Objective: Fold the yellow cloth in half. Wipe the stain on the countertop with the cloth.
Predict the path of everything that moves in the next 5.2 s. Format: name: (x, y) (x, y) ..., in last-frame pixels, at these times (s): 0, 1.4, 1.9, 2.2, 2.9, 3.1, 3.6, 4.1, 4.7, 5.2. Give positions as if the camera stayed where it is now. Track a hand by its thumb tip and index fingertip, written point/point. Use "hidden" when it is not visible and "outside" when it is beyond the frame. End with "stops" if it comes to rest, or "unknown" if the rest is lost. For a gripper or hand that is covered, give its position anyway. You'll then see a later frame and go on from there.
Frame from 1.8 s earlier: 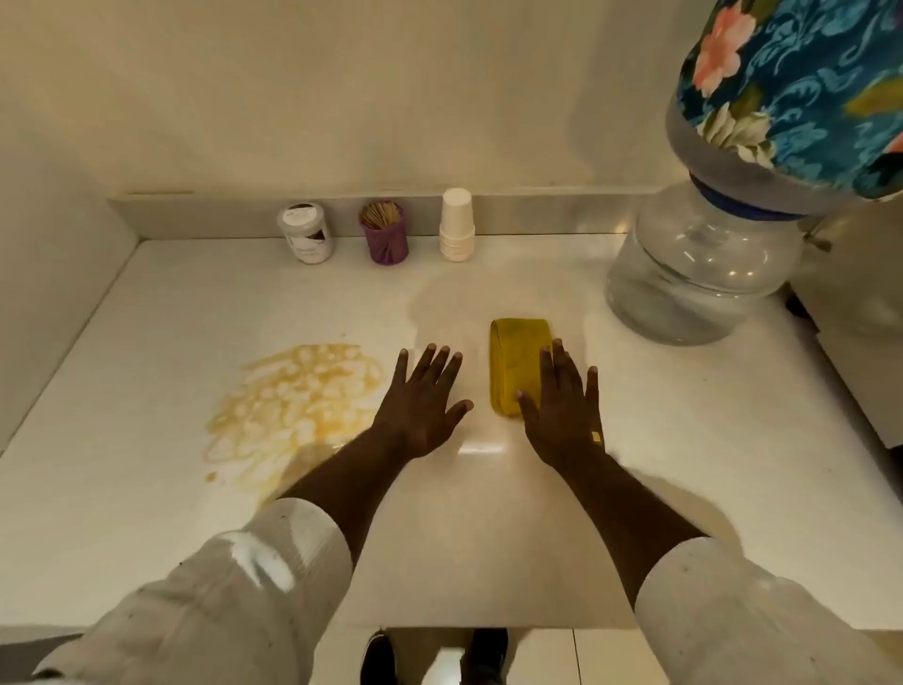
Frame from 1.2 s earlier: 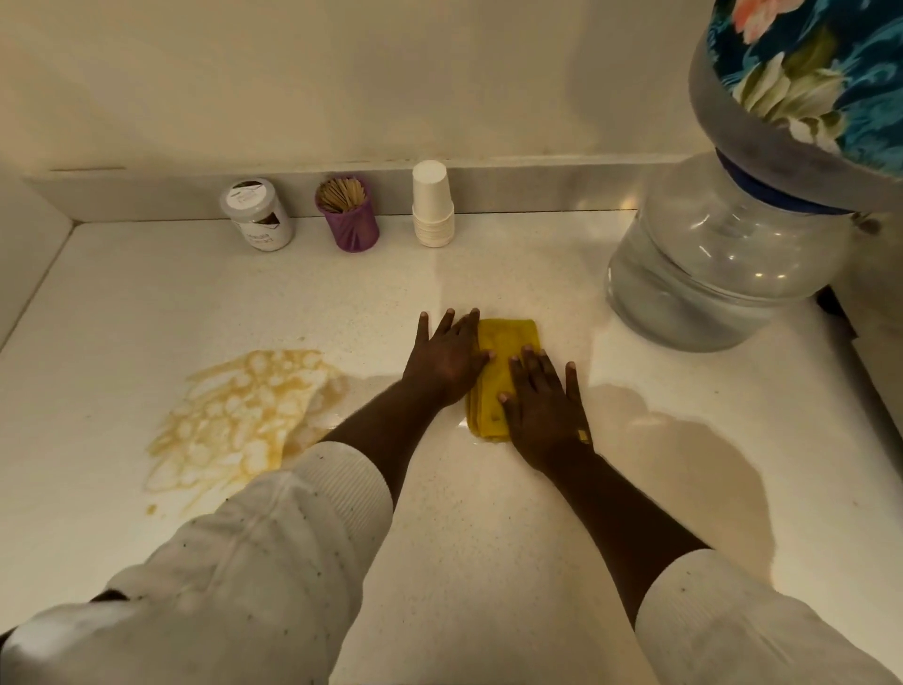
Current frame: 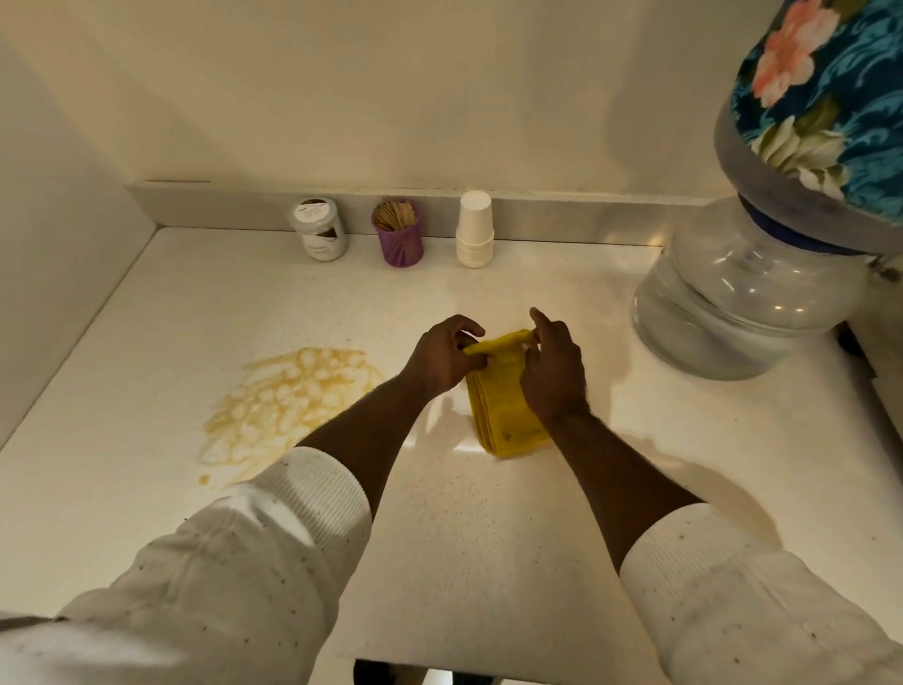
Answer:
yellow cloth: (511, 394) (355, 420) (357, 419) (322, 425) (346, 388) (334, 370) (237, 409) (262, 432) (217, 464) (339, 472)
left hand: (484, 365)/(480, 339) (279, 401)/(278, 364) (244, 403)/(241, 357) (223, 393)/(220, 352) (215, 382)/(208, 345) (205, 380)/(204, 345) (191, 383)/(198, 349) (159, 423)/(155, 385) (169, 441)/(172, 401) (197, 452)/(198, 410)
right hand: (529, 344)/(534, 317) (356, 388)/(363, 358) (322, 403)/(345, 373) (300, 412)/(315, 379) (323, 366)/(354, 337) (308, 352)/(339, 324) (196, 395)/(220, 360) (230, 418)/(255, 378) (183, 453)/(208, 410) (312, 451)/(348, 415)

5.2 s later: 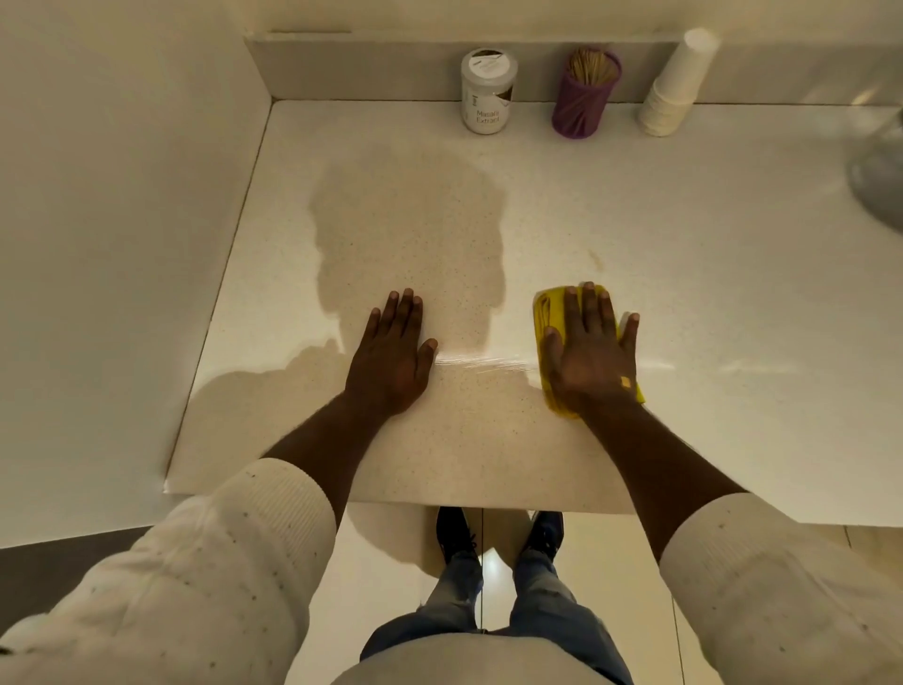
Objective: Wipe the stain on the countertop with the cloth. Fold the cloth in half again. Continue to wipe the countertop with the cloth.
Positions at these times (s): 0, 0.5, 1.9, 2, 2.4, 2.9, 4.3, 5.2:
yellow cloth: (584, 352) (515, 372) (501, 382) (503, 384) (509, 386) (514, 314) (533, 340) (560, 268)
left hand: (428, 340)/(413, 297) (457, 330)/(440, 287) (451, 329)/(438, 314) (462, 339)/(442, 330) (476, 340)/(463, 326) (504, 270)/(498, 233) (449, 310)/(426, 267) (431, 291)/(409, 250)
right hand: (557, 331)/(581, 295) (479, 358)/(500, 308) (450, 382)/(474, 324) (457, 390)/(482, 337) (519, 322)/(521, 291) (562, 258)/(538, 230) (494, 325)/(533, 280) (528, 252)/(568, 220)

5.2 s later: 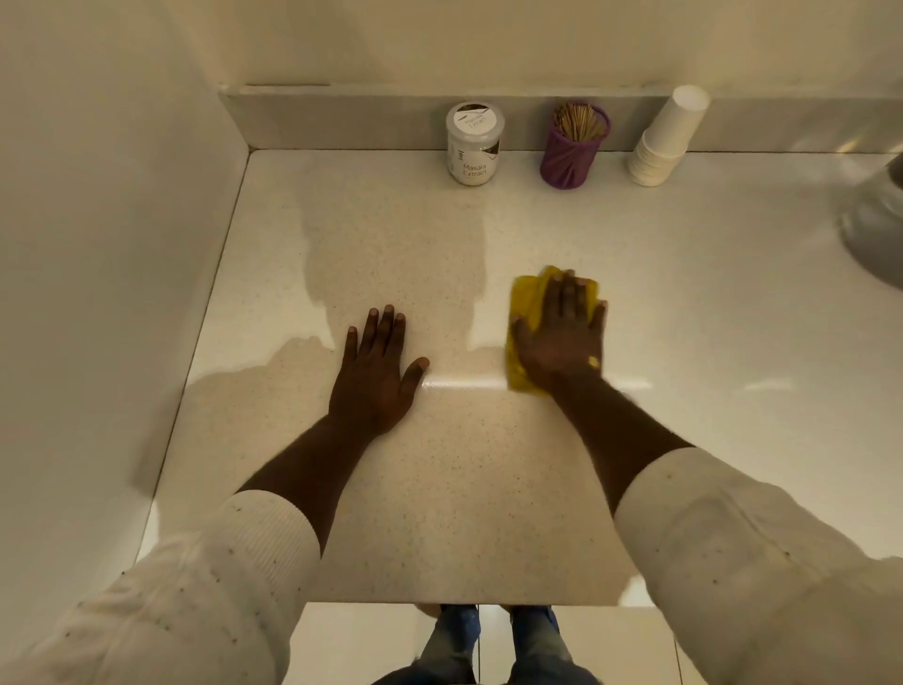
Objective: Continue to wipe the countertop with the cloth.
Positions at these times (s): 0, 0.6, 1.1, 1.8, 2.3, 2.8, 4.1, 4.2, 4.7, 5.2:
yellow cloth: (553, 331) (564, 399) (625, 431) (596, 443) (581, 398) (615, 366) (414, 314) (395, 334) (395, 427) (561, 425)
left hand: (419, 360)/(395, 314) (457, 377)/(436, 328) (450, 409)/(429, 358) (418, 404)/(398, 353) (430, 384)/(410, 336) (487, 338)/(466, 292) (358, 338)/(336, 299) (349, 340)/(331, 303) (362, 389)/(348, 339) (401, 411)/(379, 359)
right hand: (520, 316)/(560, 280) (529, 387)/(564, 337) (581, 415)/(627, 372) (560, 430)/(605, 383) (532, 390)/(575, 345) (582, 353)/(620, 309) (375, 315)/(405, 265) (356, 331)/(390, 281) (361, 417)/(391, 364) (524, 412)/(568, 368)

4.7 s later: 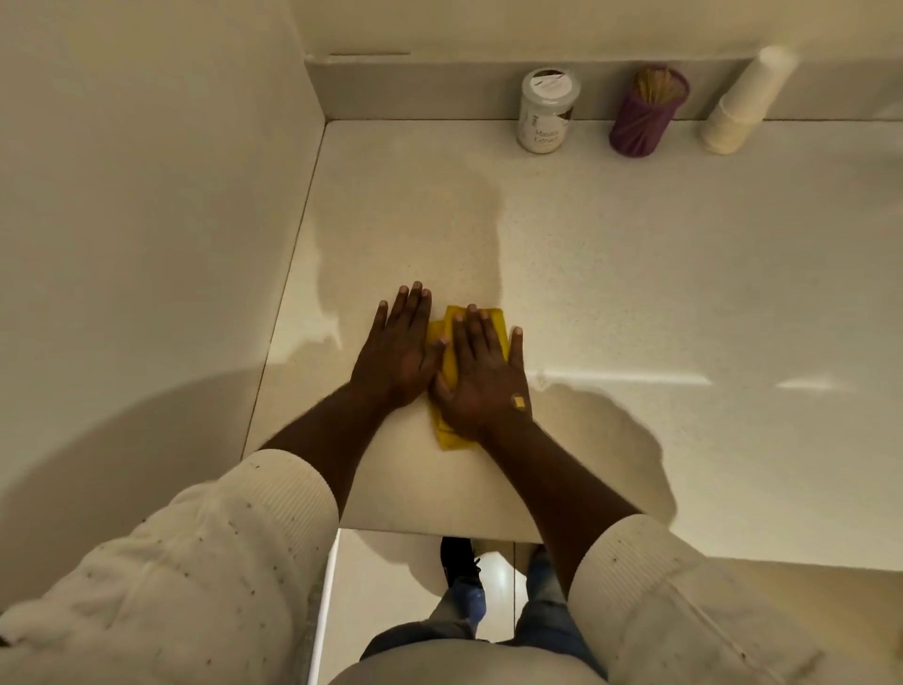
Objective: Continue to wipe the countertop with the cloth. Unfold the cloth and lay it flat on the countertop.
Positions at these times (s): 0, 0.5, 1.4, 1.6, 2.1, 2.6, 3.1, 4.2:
yellow cloth: (471, 377) (635, 382) (569, 398) (574, 400) (572, 400) (573, 398) (577, 394) (813, 305)
left hand: (442, 338)/(426, 294) (477, 363)/(455, 314) (547, 362)/(528, 336) (541, 356)/(531, 351) (552, 344)/(550, 346) (553, 347)/(547, 334) (573, 342)/(566, 322) (762, 254)/(749, 213)
right hand: (440, 365)/(468, 317) (598, 367)/(643, 326) (558, 382)/(589, 365) (549, 388)/(588, 365) (564, 354)/(582, 346) (600, 321)/(593, 317) (585, 317)/(585, 326) outside

